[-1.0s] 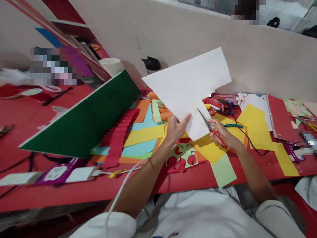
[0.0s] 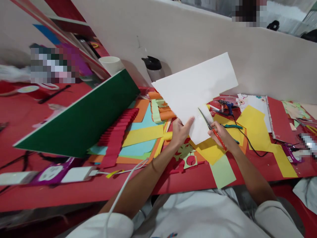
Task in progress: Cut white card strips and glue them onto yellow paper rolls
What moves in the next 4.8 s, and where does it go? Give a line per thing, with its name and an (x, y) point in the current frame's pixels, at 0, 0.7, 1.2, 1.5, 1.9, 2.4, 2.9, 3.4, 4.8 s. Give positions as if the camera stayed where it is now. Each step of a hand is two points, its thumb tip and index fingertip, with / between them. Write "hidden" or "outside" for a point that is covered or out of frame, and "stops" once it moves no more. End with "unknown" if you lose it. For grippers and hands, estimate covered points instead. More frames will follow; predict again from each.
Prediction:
large white card sheet: (195, 91) (199, 93) (198, 93) (199, 94) (199, 94) (195, 89) (203, 96) (202, 93) (210, 106)
red and yellow scissors: (212, 129) (213, 129) (213, 129) (213, 129) (213, 128) (212, 128) (213, 128) (212, 127) (225, 132)
left hand: (194, 116)/(193, 118) (198, 119)/(196, 119) (197, 118)/(195, 119) (198, 119)/(196, 119) (196, 118)/(196, 119) (192, 115)/(192, 115) (201, 121)/(200, 120) (198, 120)/(197, 121) (192, 118)/(192, 106)
right hand: (205, 131)/(211, 130) (205, 130)/(209, 131) (203, 130)/(208, 131) (204, 129)/(206, 130) (204, 129)/(207, 130) (205, 131)/(208, 132) (204, 129)/(208, 129) (202, 127)/(206, 127) (223, 140)/(223, 124)

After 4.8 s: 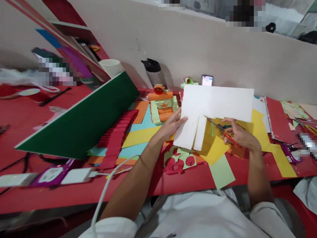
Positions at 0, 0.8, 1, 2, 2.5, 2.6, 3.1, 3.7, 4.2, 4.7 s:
large white card sheet: (208, 107) (205, 97) (207, 100) (198, 88) (197, 89) (197, 89) (204, 96) (205, 99) stops
red and yellow scissors: (224, 132) (220, 127) (220, 126) (215, 123) (207, 126) (210, 125) (215, 125) stops
left hand: (191, 119)/(191, 107) (179, 108)/(180, 100) (189, 115)/(186, 102) (175, 139)/(187, 107) unknown
right hand: (222, 140)/(222, 124) (218, 132)/(214, 120) (218, 131)/(215, 120) (210, 128)/(212, 111) (202, 133)/(202, 117) (205, 131)/(208, 115) (212, 129)/(210, 117) (216, 128)/(208, 120) (215, 128)/(210, 119) (210, 129)/(208, 120)

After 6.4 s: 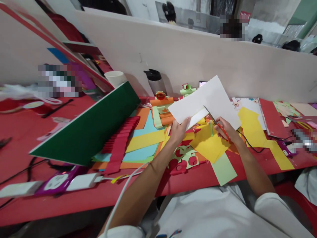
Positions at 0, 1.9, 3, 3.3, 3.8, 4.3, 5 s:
large white card sheet: (207, 100) (214, 109) (224, 105) (225, 104) (223, 105) (217, 87) (204, 104)
red and yellow scissors: (217, 124) (213, 157) stops
white card strip: (198, 118) (217, 137) (216, 138) (215, 137) (217, 138) (222, 141) (215, 143)
left hand: (191, 117)/(189, 115) (199, 121)/(197, 118) (198, 123)/(198, 121) (199, 123)/(200, 122) (200, 123)/(199, 122) (189, 119)/(191, 119) (188, 115)/(185, 116)
right hand: (211, 126)/(215, 125) (210, 122)/(210, 123) (212, 124)/(211, 126) (212, 125)/(210, 125) (213, 125)/(211, 126) (219, 122)/(217, 123) (207, 128)/(207, 126)

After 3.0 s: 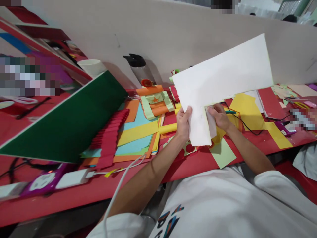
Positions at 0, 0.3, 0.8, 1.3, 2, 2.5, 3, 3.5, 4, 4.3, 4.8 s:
large white card sheet: (217, 83) (218, 82) (215, 82) (207, 59) (195, 84) (193, 66) (243, 89) (241, 93) stops
white card strip: (212, 123) (212, 121) (213, 122) (219, 124) (213, 129) (213, 131) (213, 132) (213, 126) (207, 111) (207, 111) (214, 106)
left hand: (191, 106)/(192, 106) (192, 106)/(194, 108) (193, 107)/(193, 107) (180, 102)/(184, 105) (179, 100)/(177, 103) (187, 103)/(187, 101) (202, 135)/(217, 133) (209, 129)/(212, 124) (201, 117)/(200, 108) (200, 117)/(200, 108) (184, 115)/(183, 110)
right hand: (207, 108)/(207, 112) (207, 108)/(206, 109) (208, 108)/(207, 111) (214, 105)/(213, 108) (202, 114)/(203, 113) (207, 107)/(206, 104) (243, 104)/(240, 96) (214, 116)/(211, 111) (213, 115)/(210, 107) (213, 114)/(211, 106) (221, 107)/(218, 103)

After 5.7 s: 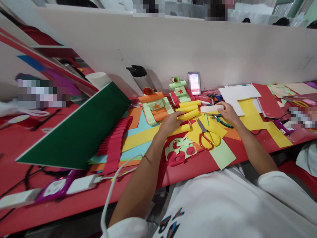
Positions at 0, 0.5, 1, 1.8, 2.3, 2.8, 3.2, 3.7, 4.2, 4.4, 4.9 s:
white card strip: (212, 108) (211, 105) (210, 108) (213, 110) hidden hidden hidden (211, 110) (220, 89) (220, 91) (193, 110)
yellow paper roll: (188, 116) (187, 110) (191, 111) (197, 112) (198, 112) (199, 112) (198, 111) (194, 112) (183, 115) (183, 115) (188, 114)
left hand: (184, 121)/(185, 114) (182, 110)/(181, 109) (183, 109)/(184, 110) (194, 115)/(191, 111) (195, 118)/(192, 108) (196, 119)/(193, 108) (195, 116)/(191, 107) (192, 114)/(189, 109) (179, 118)/(177, 113) (178, 120)/(178, 114) (192, 114)/(191, 111)
right hand: (218, 109)/(215, 106) (218, 107)/(217, 103) (217, 108)/(216, 104) (210, 110)/(212, 107) (210, 110)/(213, 106) (211, 111)/(212, 106) (211, 110)/(213, 106) (212, 109)/(213, 106) (228, 98)/(230, 95) (220, 104)/(223, 98) (200, 122)/(200, 120)

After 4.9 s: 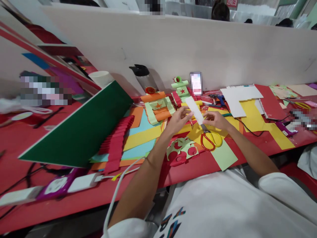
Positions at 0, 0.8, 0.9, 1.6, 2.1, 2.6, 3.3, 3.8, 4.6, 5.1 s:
white card strip: (195, 110) (186, 113) stops
blue hot glue gun: (218, 99) (218, 99) (218, 99) (218, 99) (217, 97) (217, 94) (215, 91) (214, 92) (213, 89) (213, 78)
right hand: (202, 123)/(202, 120) (223, 111)/(221, 108) (223, 109)/(223, 105) (220, 103)/(223, 103) (219, 102)/(222, 101) (217, 99)/(219, 98) (214, 97)/(217, 96) (210, 97)/(215, 97) (214, 88)/(217, 95) (213, 82)/(216, 80)

